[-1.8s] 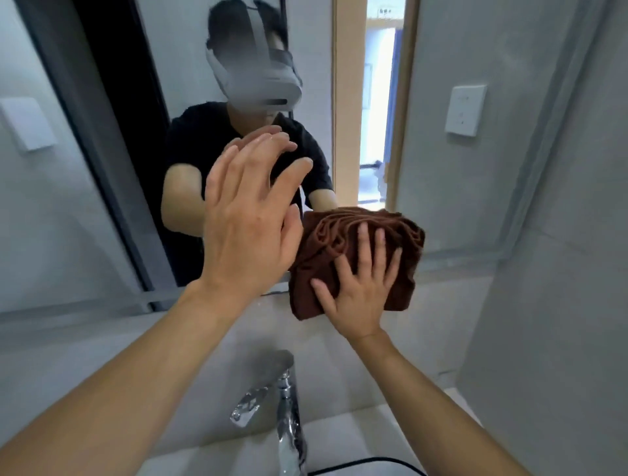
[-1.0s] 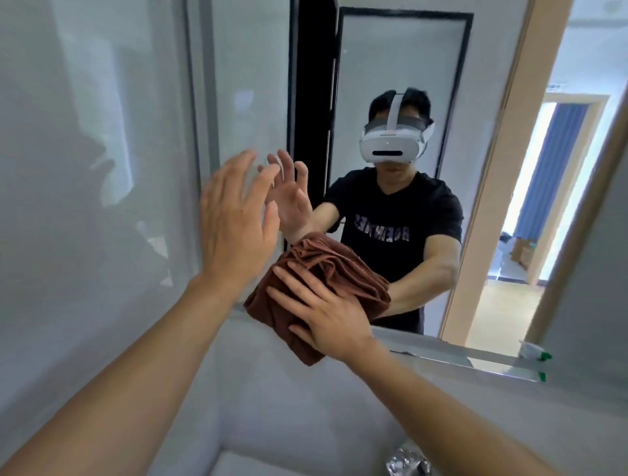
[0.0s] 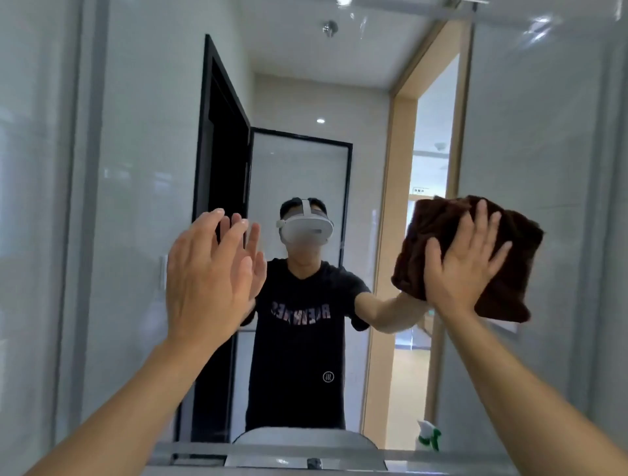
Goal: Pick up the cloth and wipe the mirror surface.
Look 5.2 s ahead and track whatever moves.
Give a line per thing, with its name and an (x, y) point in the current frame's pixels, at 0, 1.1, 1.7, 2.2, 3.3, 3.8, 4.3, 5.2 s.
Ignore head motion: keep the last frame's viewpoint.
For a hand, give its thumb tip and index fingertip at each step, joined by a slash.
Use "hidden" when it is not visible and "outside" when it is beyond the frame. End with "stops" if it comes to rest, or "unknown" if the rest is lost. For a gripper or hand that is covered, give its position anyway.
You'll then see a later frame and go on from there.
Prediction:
brown cloth: (469, 258) (521, 139) (483, 121) (284, 70) (597, 74) (412, 24) (309, 20) (589, 63)
left hand: (239, 258)/(236, 224) (385, 86)/(380, 49) (270, 83)/(267, 47) (177, 81)/(176, 50) (420, 61)/(428, 22) (269, 31)/outside (212, 18)/outside (352, 46)/(358, 11)
right hand: (435, 240)/(463, 215) (478, 123)/(502, 87) (437, 99)/(464, 68) (236, 79)/(233, 29) (555, 48)/(585, 19) outside (253, 4)/outside (549, 36)/(578, 7)

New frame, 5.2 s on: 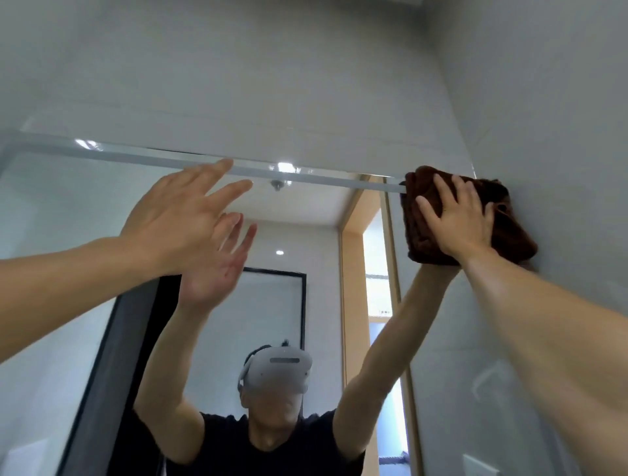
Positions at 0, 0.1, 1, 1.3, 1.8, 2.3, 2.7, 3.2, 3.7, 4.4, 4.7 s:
brown cloth: (463, 218) (478, 223) (240, 189) (152, 178) (49, 174) (103, 206) (281, 221) (482, 258) (451, 277) (60, 259) outside
left hand: (233, 210)/(243, 183) (215, 206)/(228, 176) (16, 229)/(40, 191) outside outside outside (127, 263)/(134, 214) (284, 255)/(285, 216) (157, 242)/(166, 204) outside outside
right hand: (423, 199)/(439, 179) (436, 202)/(455, 184) (180, 170)/(211, 147) (80, 162)/(113, 135) outside (20, 200)/(54, 161) (228, 212)/(247, 179) (436, 240)/(451, 215) (407, 243)/(436, 227) outside/(31, 200) outside/(20, 176)

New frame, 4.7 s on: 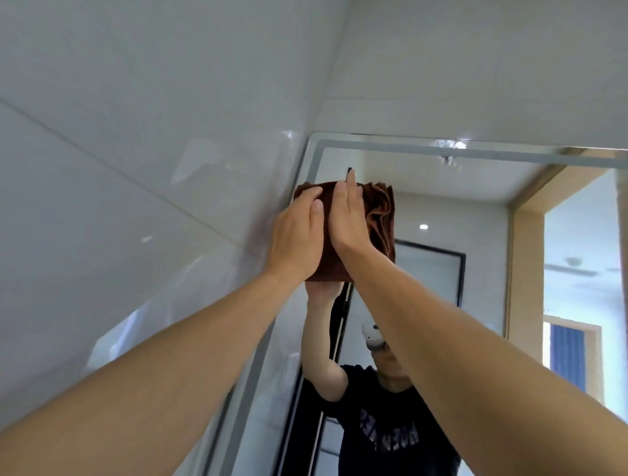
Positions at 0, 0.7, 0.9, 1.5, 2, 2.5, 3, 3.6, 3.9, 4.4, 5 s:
brown cloth: (343, 231) (332, 235) (374, 247) (326, 299) (397, 344) outside outside outside outside outside outside
left hand: (312, 202)/(319, 187) (371, 221)/(345, 197) (419, 234)/(387, 207) (360, 301)/(347, 261) (443, 330)/(402, 293) outside outside outside outside outside outside
right hand: (342, 183)/(352, 170) (447, 187)/(443, 156) (488, 207)/(481, 177) (416, 283)/(412, 246) (548, 331)/(546, 282) outside outside outside outside outside outside

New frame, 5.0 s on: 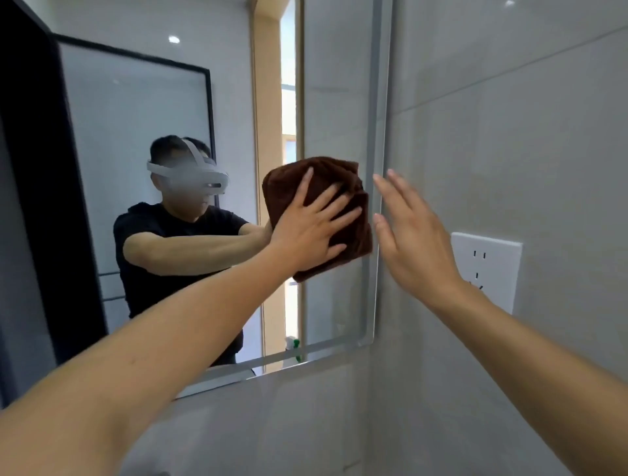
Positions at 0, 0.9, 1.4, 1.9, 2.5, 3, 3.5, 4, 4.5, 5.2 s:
brown cloth: (318, 216) (121, 370) (61, 363) (333, 283) outside (117, 162) (267, 159) outside outside outside
left hand: (343, 244)/(355, 208) (148, 398)/(162, 348) (114, 382)/(112, 326) (345, 304)/(355, 271) outside (177, 165)/(140, 107) (275, 184)/(293, 150) outside outside outside
right hand: (378, 214)/(379, 175) (267, 288)/(270, 254) (229, 292)/(228, 254) (351, 247)/(356, 221) (227, 206)/(235, 172) (242, 171)/(244, 131) (244, 159)/(244, 116) outside outside outside

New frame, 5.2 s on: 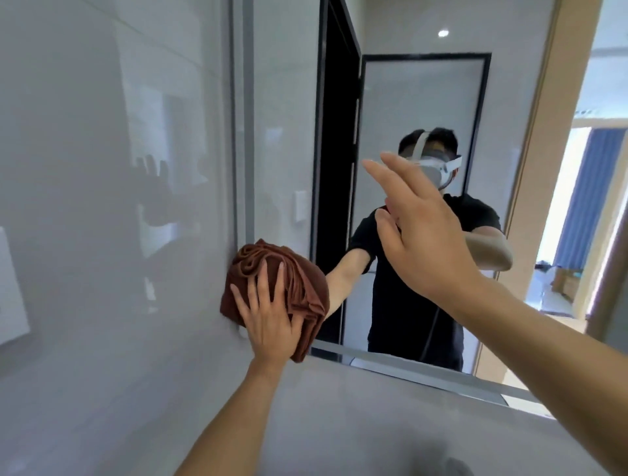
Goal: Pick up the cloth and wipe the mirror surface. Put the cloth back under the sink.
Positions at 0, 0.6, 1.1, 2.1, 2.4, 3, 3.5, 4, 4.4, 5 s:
brown cloth: (276, 296) (438, 337) outside outside outside outside outside outside (604, 447) outside
left hand: (300, 293)/(279, 264) (488, 344)/(459, 303) outside outside outside outside outside (586, 204)/(576, 199) (506, 338)/(502, 324) outside
right hand: (386, 212)/(373, 162) (514, 237)/(505, 185) outside (625, 50)/outside (605, 69)/(592, 54) outside outside outside outside outside

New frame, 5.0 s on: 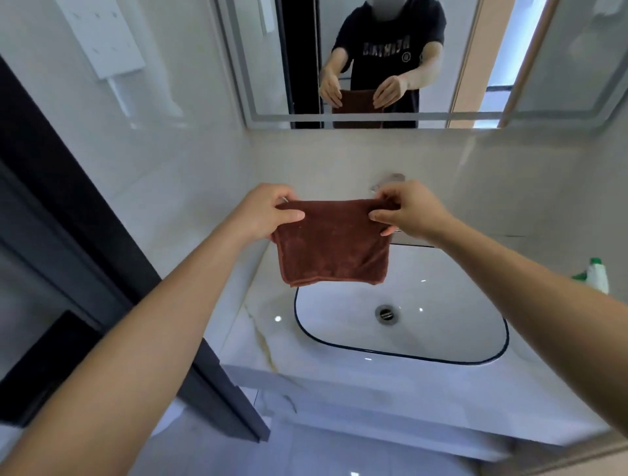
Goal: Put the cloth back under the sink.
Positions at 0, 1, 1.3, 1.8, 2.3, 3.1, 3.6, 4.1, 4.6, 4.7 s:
brown cloth: (333, 241) (320, 331) (319, 334) (319, 334) (319, 334) hidden hidden hidden hidden hidden
white spray bottle with green trigger: (592, 286) (592, 286) (592, 286) (592, 286) (592, 286) (566, 312) (574, 296) (514, 113) (369, 32) (361, 23)
left hand: (297, 217)/(298, 215) (301, 288)/(303, 282) (312, 240)/(311, 234) (388, 117)/(378, 104) (542, 146)/(530, 135) (552, 256)/(547, 266) (540, 237)/(536, 248) outside/(495, 28) outside outside
right hand: (373, 218)/(378, 217) (350, 308)/(349, 306) (362, 264)/(367, 260) (430, 143)/(439, 127) outside (563, 304)/(596, 311) (568, 281)/(586, 287) (514, 79)/(526, 66) outside outside

